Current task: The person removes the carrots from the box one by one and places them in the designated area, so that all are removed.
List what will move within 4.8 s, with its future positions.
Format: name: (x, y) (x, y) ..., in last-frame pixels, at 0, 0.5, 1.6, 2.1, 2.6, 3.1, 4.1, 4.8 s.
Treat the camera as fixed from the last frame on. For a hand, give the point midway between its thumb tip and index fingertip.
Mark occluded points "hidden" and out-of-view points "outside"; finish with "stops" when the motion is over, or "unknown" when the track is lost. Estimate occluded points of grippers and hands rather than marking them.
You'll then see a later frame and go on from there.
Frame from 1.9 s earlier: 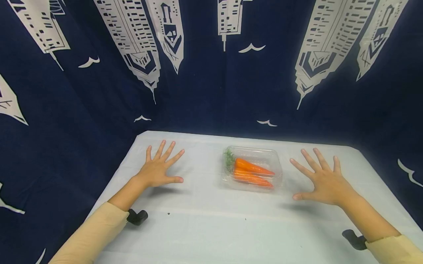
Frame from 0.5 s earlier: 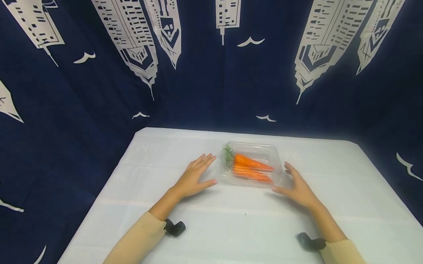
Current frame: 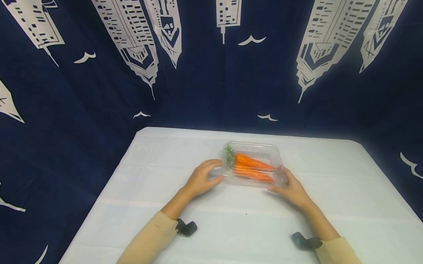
clear plastic clamshell box: (253, 162) (253, 162) (254, 161) (254, 161) (255, 161) (255, 159) (256, 154) (256, 150)
left hand: (228, 171) (230, 171) (230, 176) (230, 175) (230, 170) (230, 163) (233, 136) (235, 122)

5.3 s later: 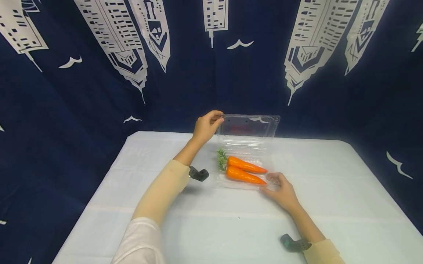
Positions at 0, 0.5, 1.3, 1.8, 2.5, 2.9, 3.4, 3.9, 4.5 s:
left hand: (228, 116) (227, 110) (225, 110) (224, 113) (221, 121) (218, 138) (221, 147) (239, 160) (249, 172)

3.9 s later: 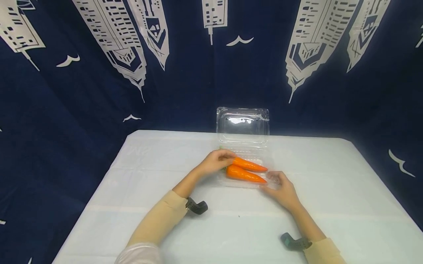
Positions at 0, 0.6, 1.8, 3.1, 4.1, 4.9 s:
orange carrot with green leaves: (243, 175) (244, 175) (248, 173) (239, 154) (202, 158) (193, 164)
left hand: (239, 159) (250, 171) (249, 172) (241, 156) (207, 161) (197, 166)

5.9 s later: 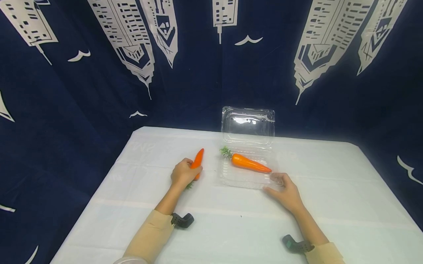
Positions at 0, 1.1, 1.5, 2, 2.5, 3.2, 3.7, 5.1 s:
left hand: (201, 165) (201, 160) (213, 156) (230, 153) (244, 156) (249, 160) (247, 162) (250, 158)

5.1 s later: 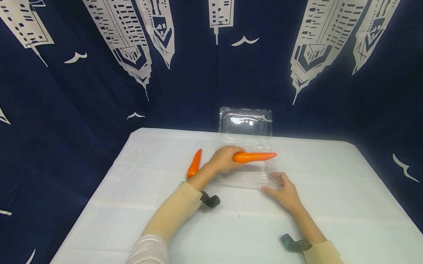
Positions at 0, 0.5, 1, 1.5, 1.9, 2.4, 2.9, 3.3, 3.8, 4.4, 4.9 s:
orange carrot with green leaves: (251, 157) (249, 152) (241, 149) (228, 151) (217, 151) (208, 151) (194, 151) (182, 152) (174, 156) (175, 162) (176, 163)
left hand: (248, 158) (246, 155) (240, 153) (229, 156) (219, 158) (211, 158) (198, 158) (186, 158) (178, 163) (179, 168) (179, 169)

